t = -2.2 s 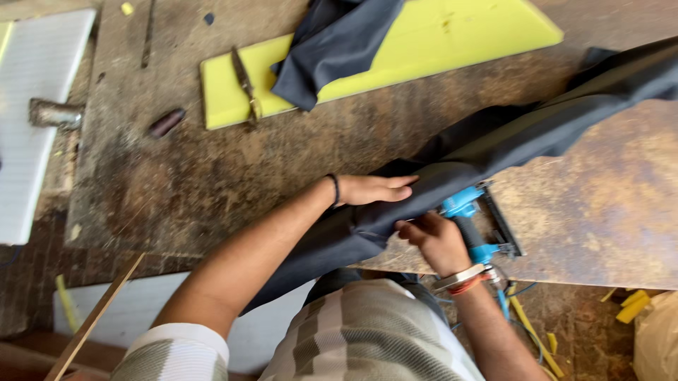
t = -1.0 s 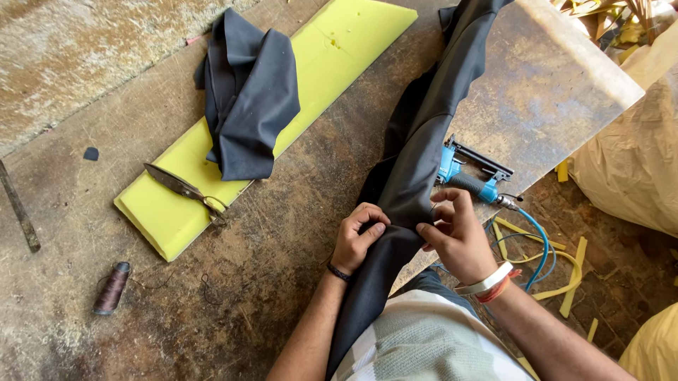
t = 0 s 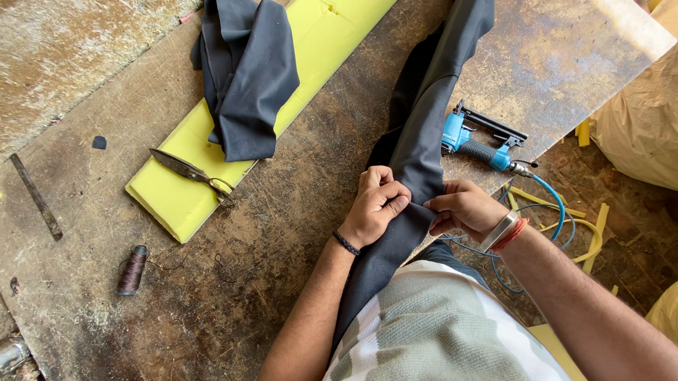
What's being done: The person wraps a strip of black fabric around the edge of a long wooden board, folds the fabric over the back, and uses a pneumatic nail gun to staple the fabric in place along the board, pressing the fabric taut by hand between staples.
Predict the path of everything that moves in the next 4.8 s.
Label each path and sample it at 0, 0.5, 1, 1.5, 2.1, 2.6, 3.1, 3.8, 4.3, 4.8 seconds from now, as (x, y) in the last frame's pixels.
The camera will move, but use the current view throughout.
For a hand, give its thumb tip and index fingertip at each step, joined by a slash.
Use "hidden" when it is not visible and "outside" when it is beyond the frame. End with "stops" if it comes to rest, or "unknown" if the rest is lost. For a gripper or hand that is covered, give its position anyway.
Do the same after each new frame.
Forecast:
long wooden board with yellow foam padding: hidden hidden hidden (419, 104) (418, 110) (414, 117) (411, 123) (421, 116) (445, 105) outside
long black fabric cover: (418, 159) (419, 150) (420, 150) (390, 112) (389, 99) (387, 109) (383, 110) (396, 107) (441, 88) outside
blue pneumatic staple gun: (480, 139) (480, 139) (480, 139) (480, 139) (471, 134) (411, 207) (407, 210) (464, 130) (520, 112) (517, 126)
left hand: (409, 200)/(407, 201) (409, 250)/(373, 182) (402, 241)/(373, 184) (364, 193)/(341, 162) (363, 195)/(336, 174) (340, 204)/(334, 191) (333, 201)/(331, 189) (369, 205)/(339, 189) (413, 164)/(397, 142) (389, 111)/(370, 66)
right hand: (426, 200)/(421, 201) (415, 211)/(435, 234) (410, 212)/(410, 224) (364, 198)/(362, 208) (467, 158)/(467, 127) (407, 225)/(407, 214) (404, 227)/(405, 217) (450, 151)/(457, 122) (449, 119)/(442, 108) (471, 15)/outside

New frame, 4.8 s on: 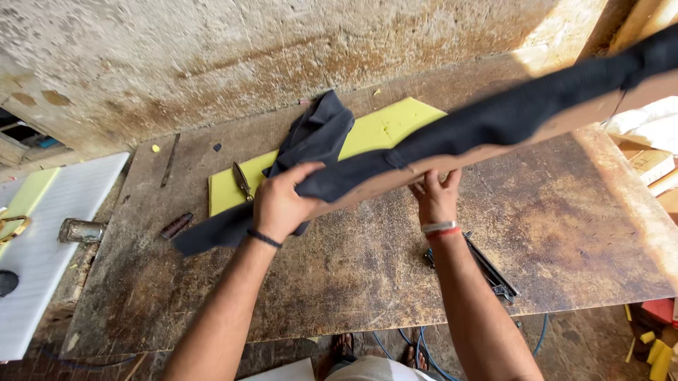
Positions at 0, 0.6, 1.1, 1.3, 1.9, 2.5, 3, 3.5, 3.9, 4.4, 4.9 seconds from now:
long wooden board with yellow foam padding: (477, 155) (253, 189) (320, 274) (327, 283) (334, 279) hidden hidden hidden hidden hidden (424, 181)
long black fabric cover: (456, 132) (251, 138) (319, 260) (336, 265) (352, 252) (356, 269) (376, 294) (376, 277) (370, 253) (384, 270) (344, 246)
left hand: (325, 195)/(320, 164) (311, 196)/(310, 183) (313, 368)/(348, 335) (289, 249)/(305, 250) (339, 267)/(354, 257) (326, 241)/(335, 235) (326, 259)/(332, 254) (354, 301)/(355, 293) (359, 287)/(359, 285) (361, 284)/(369, 260) (323, 272)/(324, 230)
right hand: (433, 167)/(452, 153) (331, 183)/(339, 159) (332, 271)/(322, 263) (343, 284)/(327, 270) (353, 280)/(358, 265) (385, 289)/(384, 301) (392, 336)/(403, 365) (370, 324)/(369, 343) (374, 302)/(367, 322) (369, 300)/(371, 317) (339, 248)/(340, 259)

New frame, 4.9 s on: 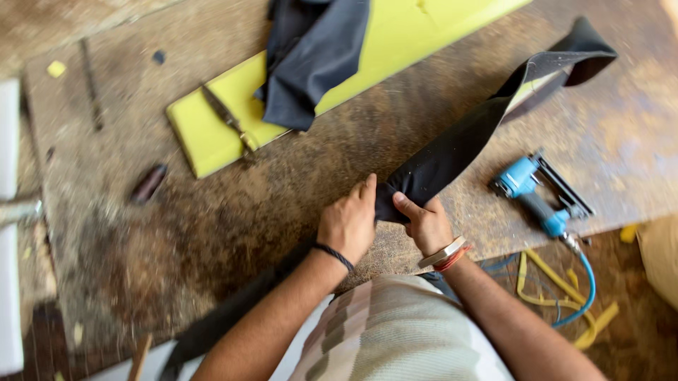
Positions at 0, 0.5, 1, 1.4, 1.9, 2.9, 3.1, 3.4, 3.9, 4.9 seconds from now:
long wooden board with yellow foam padding: (524, 95) (431, 182) (408, 182) (388, 191) (389, 189) (385, 185) (385, 191) (399, 197) hidden hidden
long black fabric cover: (403, 190) (381, 192) (391, 169) (389, 165) (389, 162) (386, 160) (385, 166) (402, 174) (439, 180) (416, 188)
blue pneumatic staple gun: (539, 195) (539, 195) (539, 195) (539, 195) (472, 214) (408, 215) (424, 212) (511, 191) (533, 201) (533, 201)
left hand: (378, 224)/(371, 172) (373, 205)/(369, 174) (379, 181)/(370, 150) (379, 180)/(372, 150) (379, 184)/(365, 160) (363, 186)/(357, 162) (367, 200)/(364, 163) (405, 191)/(388, 171) (431, 187)/(432, 157) (364, 227)/(370, 223)
right hand: (397, 195)/(400, 207) (388, 194)/(389, 204) (373, 184)/(374, 196) (490, 206)/(508, 186) (455, 234)/(453, 224) (399, 233)/(407, 231) (414, 232)/(423, 223) (488, 207)/(512, 174) (422, 222)/(413, 221) (363, 227)/(372, 213)

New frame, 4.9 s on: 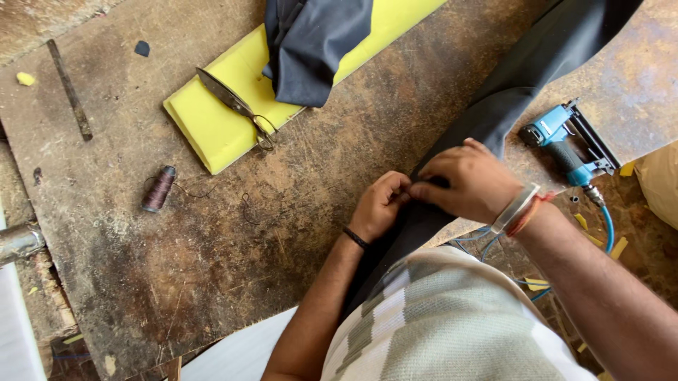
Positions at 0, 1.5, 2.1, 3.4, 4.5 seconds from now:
long black fabric cover: (461, 143) (462, 158) (467, 165) (456, 151) (468, 160)
left hand: (403, 196)/(410, 190) (435, 214)/(430, 208) (444, 214)/(435, 211) (462, 137)/(474, 87) (389, 276)/(394, 192)
right hand: (415, 192)/(421, 176) (453, 216)/(455, 220) (452, 206)/(452, 223) (437, 227)/(450, 256) (408, 232)/(409, 192)

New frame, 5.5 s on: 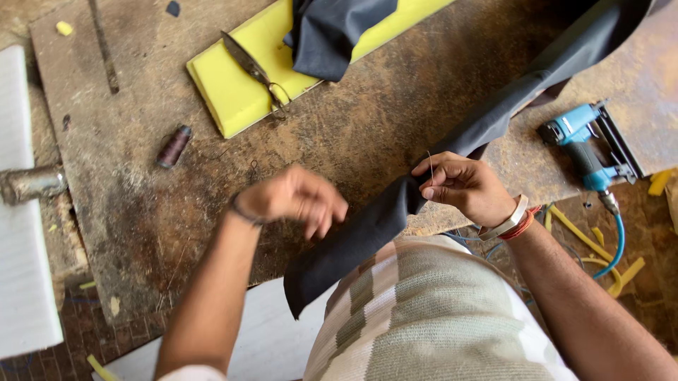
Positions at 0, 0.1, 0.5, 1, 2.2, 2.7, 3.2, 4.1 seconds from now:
long black fabric cover: (466, 138) (467, 151) (481, 162) (477, 160) (487, 158) (479, 181) (477, 161) (490, 110)
left hand: (324, 213)/(338, 214) (378, 172)/(390, 167) (416, 193)/(423, 189) (432, 226)/(443, 203) (452, 215)/(447, 207) (511, 173)/(529, 97) (490, 157)/(515, 92) (403, 187)/(397, 163)
right hand: (425, 192)/(430, 194) (433, 199)/(436, 201) (466, 215)/(465, 219) (458, 218)/(466, 233) (477, 200)/(475, 221) (442, 213)/(446, 239) (438, 220)/(427, 230) (398, 191)/(402, 211)

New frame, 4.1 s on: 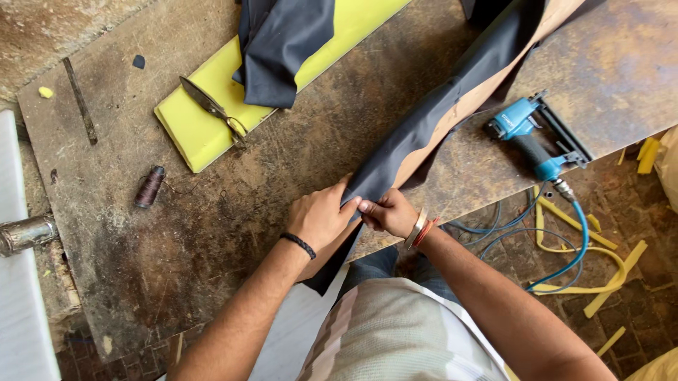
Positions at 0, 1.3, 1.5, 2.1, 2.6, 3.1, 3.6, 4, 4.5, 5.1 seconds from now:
long wooden board with yellow foam padding: (450, 119) (438, 134) (437, 135) (452, 127) (447, 142) (551, 57) (544, 65) (543, 107) hidden hidden
long black fabric cover: (429, 116) (415, 119) (414, 121) (430, 115) (421, 156) (408, 183) (445, 160) (494, 126) (491, 126) (518, 127)
blue pneumatic staple gun: (536, 134) (393, 234) (390, 231) (449, 195) (546, 145) (565, 135) stops
left hand: (356, 200)/(350, 177) (336, 201)/(336, 183) (345, 201)/(336, 183) (361, 212)/(340, 185) (398, 191)/(395, 161) (384, 242)/(373, 192) (523, 65)/(531, 51) outside (511, 81)/(523, 71) (520, 116)/(519, 110)
right hand: (358, 203)/(366, 222) (394, 246)/(395, 234) (392, 246)/(392, 231) (437, 217)/(444, 207) (515, 165)/(537, 127) (559, 102)/(591, 74) (532, 99)/(563, 65) (597, 100)/(579, 93) (596, 82)/(606, 81) (556, 118)/(615, 75)

